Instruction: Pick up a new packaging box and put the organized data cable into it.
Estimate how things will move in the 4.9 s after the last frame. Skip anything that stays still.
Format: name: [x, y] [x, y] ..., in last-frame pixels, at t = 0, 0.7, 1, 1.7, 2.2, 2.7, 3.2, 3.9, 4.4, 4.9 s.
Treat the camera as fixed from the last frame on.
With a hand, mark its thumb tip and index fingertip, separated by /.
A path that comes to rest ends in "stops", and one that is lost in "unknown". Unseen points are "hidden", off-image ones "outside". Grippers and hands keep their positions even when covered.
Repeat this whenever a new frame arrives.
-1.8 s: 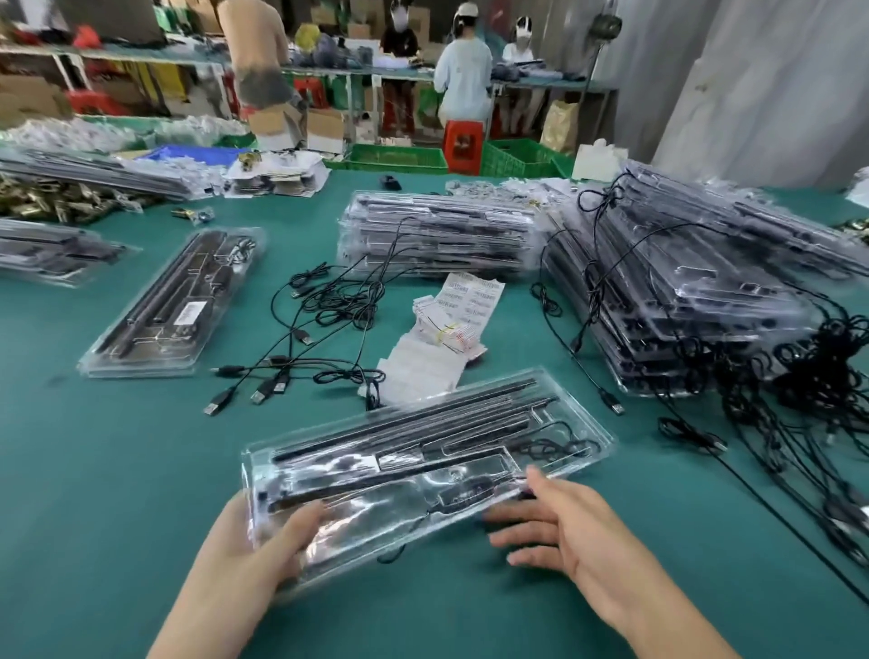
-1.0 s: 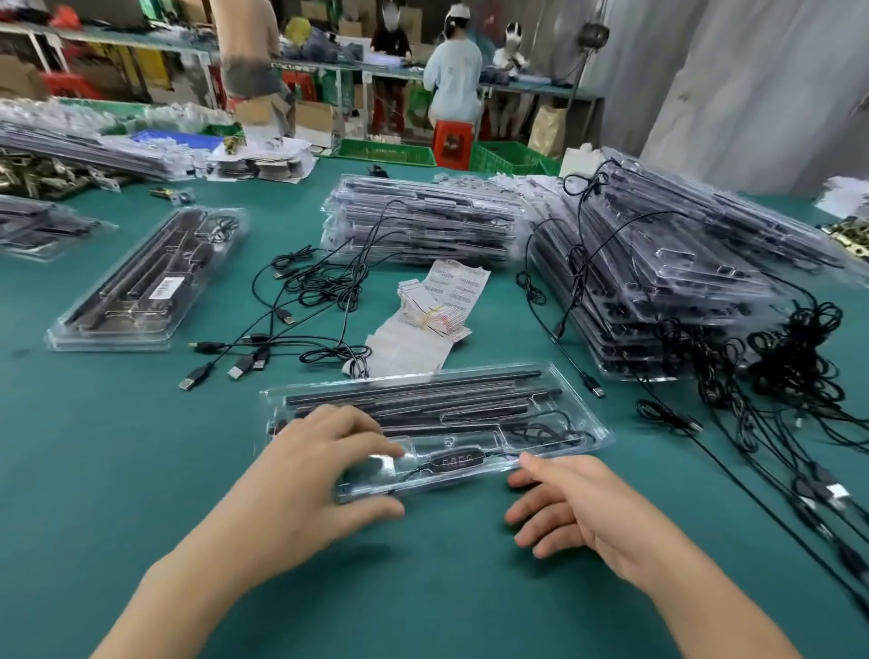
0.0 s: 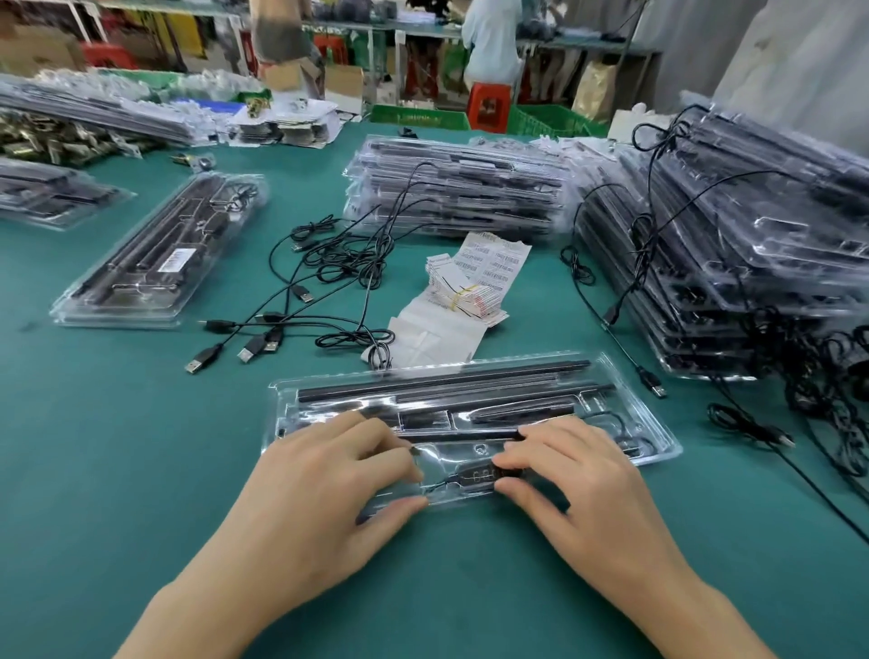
clear plastic blister package with black lamp parts: [464, 421] [467, 427] [476, 416] [511, 367] [517, 374] [539, 386] [535, 402] [506, 420] [494, 438] [494, 438]
black USB cable: [434, 485] [425, 493] [395, 493] [399, 408] [311, 399] [302, 555] [248, 580] [319, 573] [388, 506] [398, 476]
left hand: [421, 503]/[411, 498] [394, 561]/[408, 525] [390, 559]/[400, 533] [361, 374]/[375, 392] [249, 367]/[273, 346] [337, 471]/[288, 515] [253, 650]/[286, 514] [360, 580]/[367, 569] [385, 487]/[412, 504] [336, 414]/[406, 430]
right hand: [504, 478]/[502, 465] [441, 519]/[443, 469] [438, 476]/[437, 437] [494, 409]/[501, 404] [483, 414]/[492, 409] [484, 418]/[492, 415] [465, 440]/[475, 436] [443, 471]/[453, 471] [410, 502]/[412, 471] [427, 498]/[442, 520]

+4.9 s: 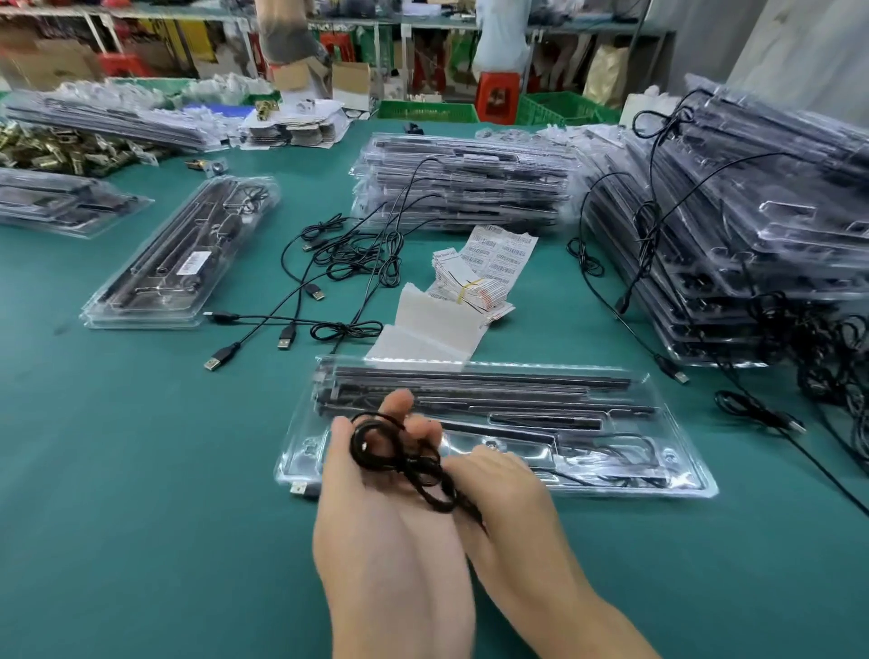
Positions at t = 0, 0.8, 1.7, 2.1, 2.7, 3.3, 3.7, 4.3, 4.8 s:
black USB cable: [403, 462] [395, 519] [399, 515] [391, 493] [378, 499] [352, 508] [387, 497] [428, 524] [424, 519]
left hand: [344, 405]/[407, 417] [399, 504]/[401, 521] [432, 513]/[425, 521] [404, 482]/[414, 496] [384, 499]/[402, 500] [377, 503]/[393, 509] [365, 525]/[397, 503] [440, 539]/[428, 473] [431, 520]/[427, 476]
right hand: [433, 484]/[448, 505] [418, 487]/[416, 495] [437, 482]/[423, 488] [427, 493]/[427, 484] [463, 474]/[437, 471] [451, 525]/[436, 508] [421, 495]/[438, 497] [424, 474]/[435, 487] [436, 479]/[415, 499]

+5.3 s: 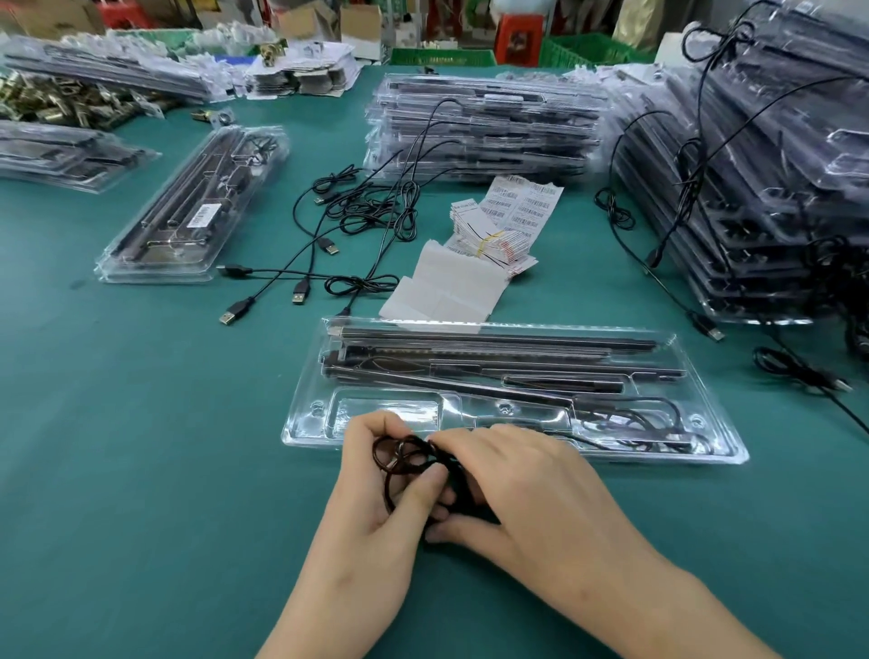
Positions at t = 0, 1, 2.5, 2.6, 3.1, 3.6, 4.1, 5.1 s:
black USB cable: [424, 473] [415, 492] [411, 504] [408, 502] [402, 492] [407, 481] [403, 483] [386, 431]
left hand: [431, 473]/[424, 449] [389, 488]/[370, 499] [391, 524]/[391, 472] [391, 520]/[393, 475] [385, 484]/[391, 467] [383, 475]/[384, 477] [378, 488]/[388, 479] [321, 421]/[357, 425]
right hand: [417, 545]/[425, 456] [430, 499]/[414, 451] [487, 487]/[474, 481] [461, 482]/[465, 485] [444, 487]/[427, 481] [457, 459]/[454, 417] [460, 432]/[472, 441] [463, 420]/[469, 433]

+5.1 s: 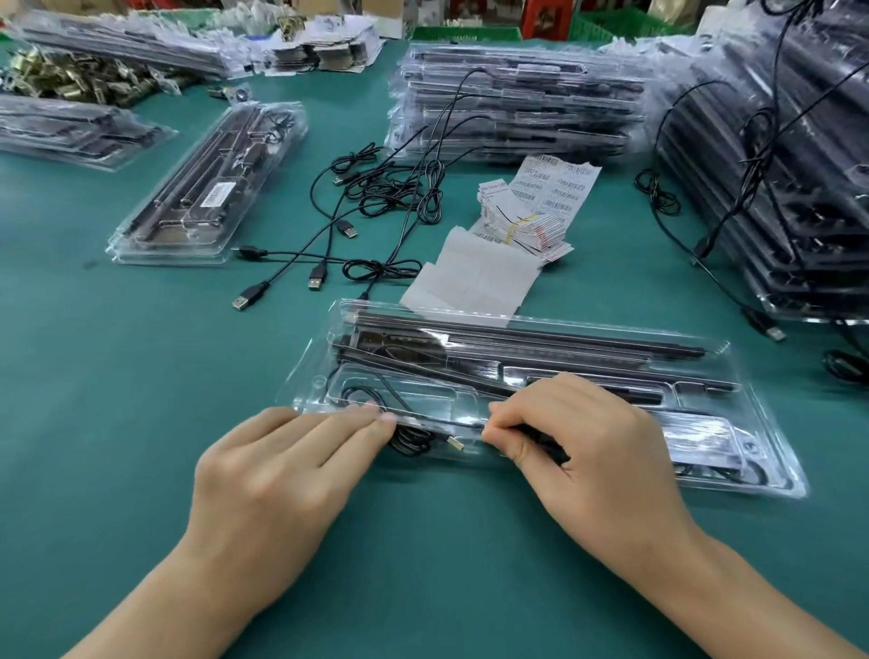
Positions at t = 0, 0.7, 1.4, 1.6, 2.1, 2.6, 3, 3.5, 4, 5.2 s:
black USB cable: [407, 432] [400, 407] [399, 406] [398, 404] [395, 404] [394, 401] [394, 401] [391, 396] [395, 399] [405, 404]
left hand: [336, 419]/[375, 423] [389, 479]/[410, 413] [401, 487]/[408, 437] [404, 481]/[411, 439] [396, 478]/[418, 432] [391, 460]/[396, 463] [436, 488]/[427, 438] [433, 517]/[444, 428] [448, 509]/[450, 414] [442, 480]/[447, 410]
right hand: [493, 423]/[499, 438] [487, 429]/[495, 441] [487, 431]/[488, 432] [487, 432]/[489, 436] [488, 431]/[482, 426] [488, 427]/[487, 431] [490, 425]/[509, 440] stops

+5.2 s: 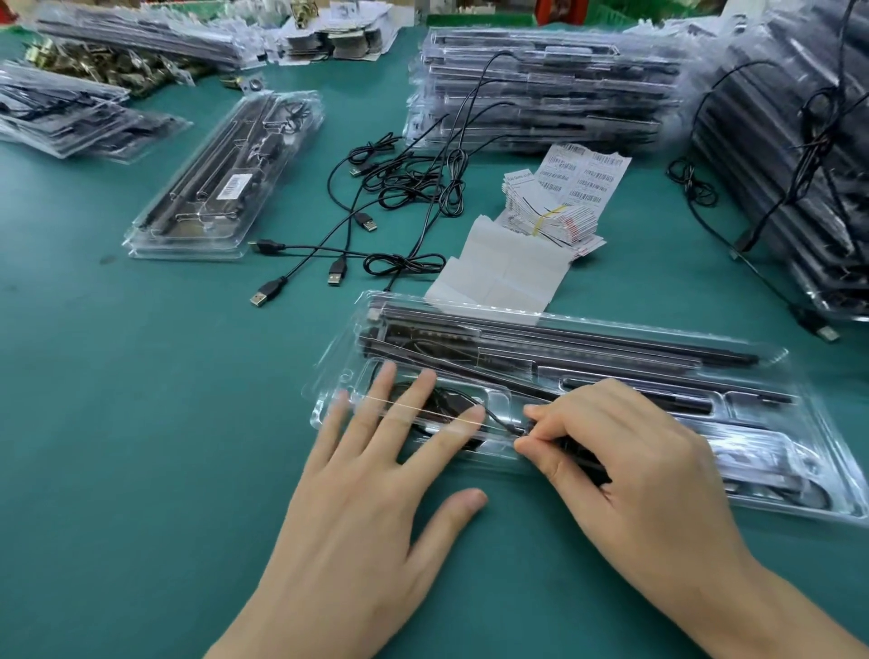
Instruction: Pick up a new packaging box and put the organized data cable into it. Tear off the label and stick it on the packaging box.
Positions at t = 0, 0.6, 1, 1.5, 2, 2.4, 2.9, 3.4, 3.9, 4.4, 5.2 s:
left hand: [475, 489]/[476, 414] [437, 460]/[467, 400] [433, 462]/[463, 405] [419, 459]/[468, 415] [407, 478]/[450, 428] [428, 482]/[440, 431] [425, 493]/[415, 429] [464, 491]/[433, 445] [443, 425]/[441, 443] [528, 243]/[557, 215] [509, 175]/[535, 171]
right hand: [530, 433]/[546, 446] [528, 433]/[546, 451] [529, 433]/[547, 452] [526, 435]/[548, 454] [528, 437]/[504, 404] [527, 436]/[505, 405] [527, 436]/[503, 403] [526, 438]/[505, 405] [517, 449]/[501, 418] [518, 454]/[527, 426] [581, 210]/[582, 197]

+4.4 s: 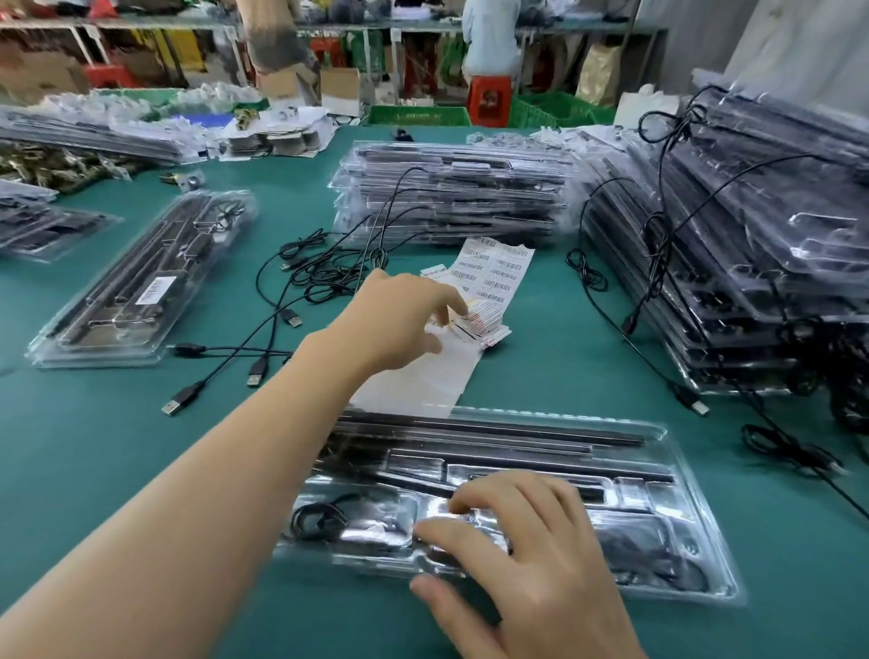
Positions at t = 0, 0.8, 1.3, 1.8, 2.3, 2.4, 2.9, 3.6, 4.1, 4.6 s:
clear plastic blister package with black lamp parts: [502, 496] [480, 495] stops
small white printed label card: hidden hidden hidden hidden hidden hidden [443, 277] [452, 271] [434, 272] [364, 254]
left hand: [441, 338]/[466, 311] [412, 285]/[436, 280] [481, 308]/[470, 305] [472, 311]/[470, 309] [477, 294]/[463, 295] [482, 301]/[465, 303] [449, 281]/[438, 253] [464, 280]/[455, 273] [424, 260]/[424, 259] [356, 250]/[336, 220]
right hand: [417, 570]/[428, 535] [486, 306]/[487, 294] [480, 317]/[479, 302] [480, 322]/[480, 294] [483, 318]/[481, 297] [481, 315]/[476, 296] [484, 317]/[474, 311] [486, 317]/[453, 302] [492, 314]/[450, 287] [498, 323]/[446, 300]

